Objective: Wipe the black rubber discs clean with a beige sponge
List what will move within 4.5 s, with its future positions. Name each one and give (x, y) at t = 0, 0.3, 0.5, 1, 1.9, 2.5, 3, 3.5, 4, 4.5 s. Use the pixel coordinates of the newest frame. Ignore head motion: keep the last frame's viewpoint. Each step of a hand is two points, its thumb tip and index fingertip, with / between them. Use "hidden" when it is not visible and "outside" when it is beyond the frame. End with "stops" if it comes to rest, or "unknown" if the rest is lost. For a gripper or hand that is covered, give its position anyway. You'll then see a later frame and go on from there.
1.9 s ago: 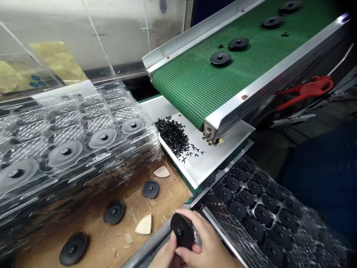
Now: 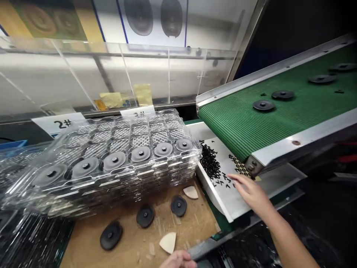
beige triangular sponge: (168, 243) (168, 243) (168, 243) (168, 243) (164, 251) (160, 256) (110, 260) (141, 249) (163, 241) (155, 253)
black rubber disc: hidden (204, 151) (203, 149) (230, 199) outside outside outside outside outside outside
right hand: (237, 183)/(229, 178) (203, 155)/(204, 145) (200, 152)/(203, 143) (233, 191)/(228, 185) outside/(152, 237) (156, 257)/(155, 249) outside outside (159, 240)/(156, 232) (152, 263)/(144, 246)

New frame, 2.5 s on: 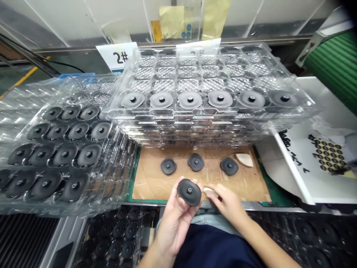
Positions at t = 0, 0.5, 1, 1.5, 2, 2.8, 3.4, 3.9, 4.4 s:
beige triangular sponge: (210, 192) (197, 182) (214, 184) (226, 185) (245, 195) (253, 191) (257, 189) (213, 200) hidden
black rubber disc: (189, 192) (203, 204) (212, 210) (225, 217) (225, 213) (222, 229) (220, 218) (218, 221) hidden
left hand: (183, 196)/(181, 179) (202, 210)/(205, 184) unknown
right hand: (210, 192)/(206, 186) (210, 203)/(198, 194) (227, 220)/(208, 220) (227, 184)/(218, 176) (249, 202)/(240, 186) (233, 210)/(212, 210) (258, 193)/(250, 179) (230, 213)/(206, 213) (222, 205)/(204, 204)

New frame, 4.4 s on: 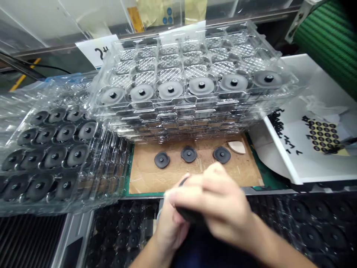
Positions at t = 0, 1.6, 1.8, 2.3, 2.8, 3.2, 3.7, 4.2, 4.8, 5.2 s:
beige triangular sponge: hidden (181, 200) (209, 167) (194, 190) (211, 181) (192, 190) (194, 198) (208, 212) (218, 195) (186, 202)
black rubber disc: hidden (189, 208) (188, 202) (193, 201) (183, 187) (186, 187) (184, 188) (182, 195) (184, 196) (181, 190)
right hand: (195, 191)/(179, 192) (198, 194)/(179, 195) (210, 171)/(201, 165) (219, 193)/(207, 183) (209, 182)/(203, 178) (205, 192)/(194, 181) (206, 201)/(195, 188) (207, 203)/(193, 195) (218, 195)/(207, 184) (187, 200)/(175, 194)

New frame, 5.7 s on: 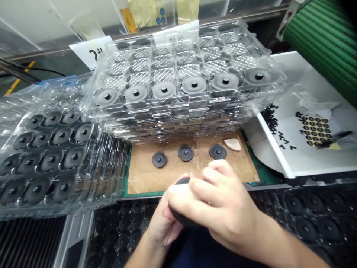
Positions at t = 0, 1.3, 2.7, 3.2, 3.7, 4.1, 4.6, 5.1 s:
beige triangular sponge: (177, 191) (166, 205) (180, 205) (204, 198) (200, 180) (198, 173) (199, 170) (199, 170)
black rubber disc: (183, 205) hidden (190, 189) (189, 201) (191, 211) (181, 202) (194, 190) (194, 199)
right hand: (192, 201)/(176, 198) (183, 199)/(170, 197) (192, 214)/(176, 202) (215, 204)/(200, 195) (194, 196)/(177, 203) (201, 170)/(195, 166) (208, 176)/(201, 177) (202, 205)/(196, 196)

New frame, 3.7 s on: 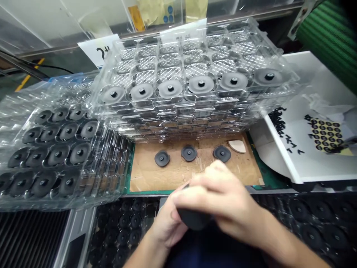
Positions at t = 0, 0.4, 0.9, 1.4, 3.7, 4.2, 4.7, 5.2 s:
beige triangular sponge: (203, 181) (201, 174) (202, 170) stops
black rubber disc: (195, 213) (185, 203) (197, 191) (197, 200) hidden hidden hidden hidden
left hand: (189, 209)/(202, 184) (170, 207)/(188, 179) (203, 211)/(172, 165) (209, 219)/(178, 166) unknown
right hand: (199, 198)/(181, 204) (204, 171)/(197, 167) (211, 178)/(204, 178) (205, 206)/(199, 198) unknown

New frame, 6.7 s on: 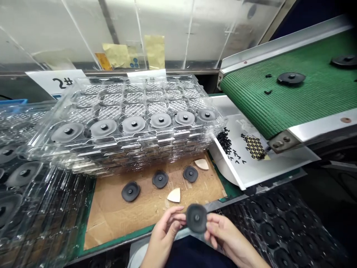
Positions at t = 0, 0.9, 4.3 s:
black rubber disc: (196, 218) (224, 205) hidden
left hand: (180, 220)/(183, 211) (187, 229)/(187, 219) unknown
right hand: (205, 223)/(203, 225) (226, 216)/(222, 217) unknown

